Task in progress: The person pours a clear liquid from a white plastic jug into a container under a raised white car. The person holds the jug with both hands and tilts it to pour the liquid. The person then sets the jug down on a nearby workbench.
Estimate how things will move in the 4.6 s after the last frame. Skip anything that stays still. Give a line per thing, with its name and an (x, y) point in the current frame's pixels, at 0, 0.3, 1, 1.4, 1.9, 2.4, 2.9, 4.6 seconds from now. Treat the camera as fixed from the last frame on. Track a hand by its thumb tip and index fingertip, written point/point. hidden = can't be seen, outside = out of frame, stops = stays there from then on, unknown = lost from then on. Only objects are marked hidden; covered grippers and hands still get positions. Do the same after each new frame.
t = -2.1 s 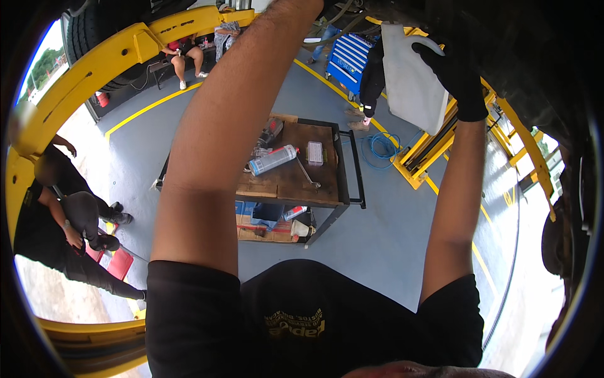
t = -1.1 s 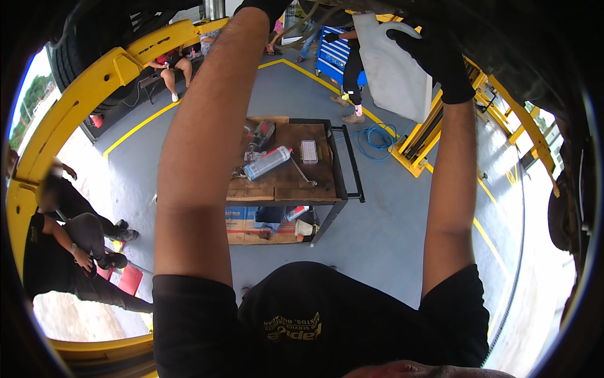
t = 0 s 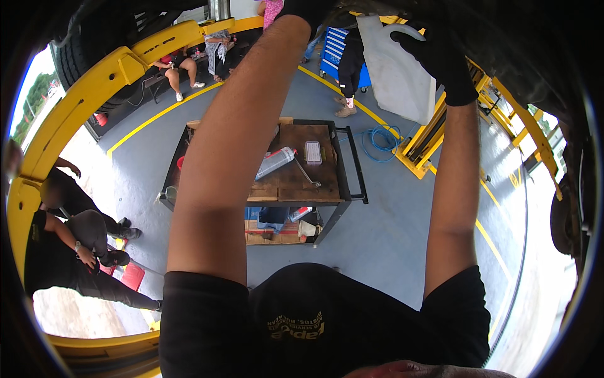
looped rubber hose: (326, 23) (320, 23) (308, 25) (293, 57) (293, 56) (282, 61) (287, 53) (287, 53)
left hand: outside outside outside outside outside outside (208, 9)/outside (80, 72)/(81, 72)
right hand: (397, 37)/(408, 23) (397, 37)/(408, 23) (395, 35)/(407, 22) (399, 43)/(414, 30) (398, 40)/(409, 26) (398, 42)/(411, 29) (400, 36)/(411, 28) (411, 41)/(424, 13)

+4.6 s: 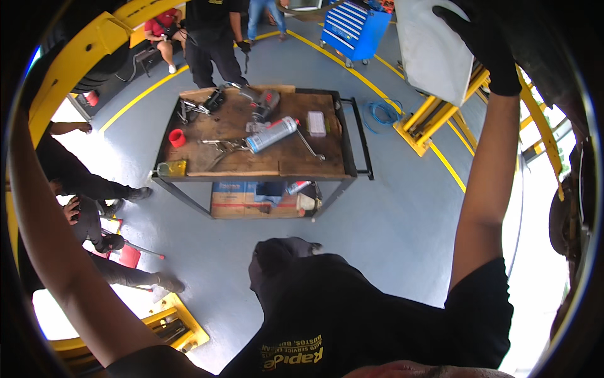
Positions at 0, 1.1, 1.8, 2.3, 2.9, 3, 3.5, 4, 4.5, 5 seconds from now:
white plastic jug: (435, 47) (418, 34) (421, 45) (429, 46) (427, 49) (418, 48) (425, 41) (423, 42) (417, 39) (414, 39)
left hand: (59, 54)/(61, 54) (52, 63)/(59, 58) (43, 69)/(50, 59) (53, 60)/(57, 57) (50, 63)/(55, 58) (45, 72)/(51, 65) (60, 51)/(60, 58) (57, 55)/(62, 56) (60, 52)/(60, 60) (59, 56)/(59, 62)
right hand: (442, 15)/outside (429, 14)/outside (425, 8)/outside (432, 7)/outside (436, 6)/outside (426, 6)/outside (427, 8)/outside (424, 5)/(444, 3) stops

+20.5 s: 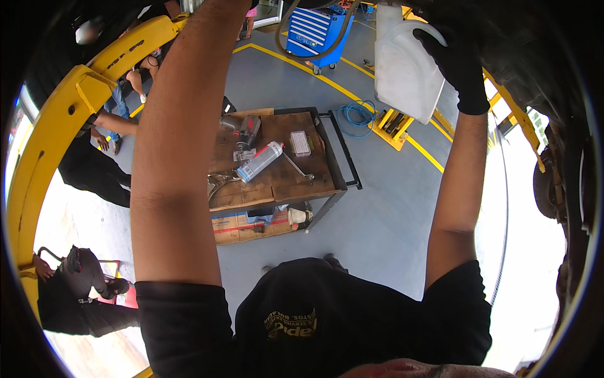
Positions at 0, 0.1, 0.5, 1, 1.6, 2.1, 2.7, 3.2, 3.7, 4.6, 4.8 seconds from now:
white plastic jug: (409, 66) (408, 65) (411, 70) (415, 73) (418, 74) (417, 76) (415, 79) (411, 71) stops
looped rubber hose: (306, 59) (304, 55) (303, 58) hidden hidden hidden hidden (323, 21) (308, 44) (290, 72) (291, 63)

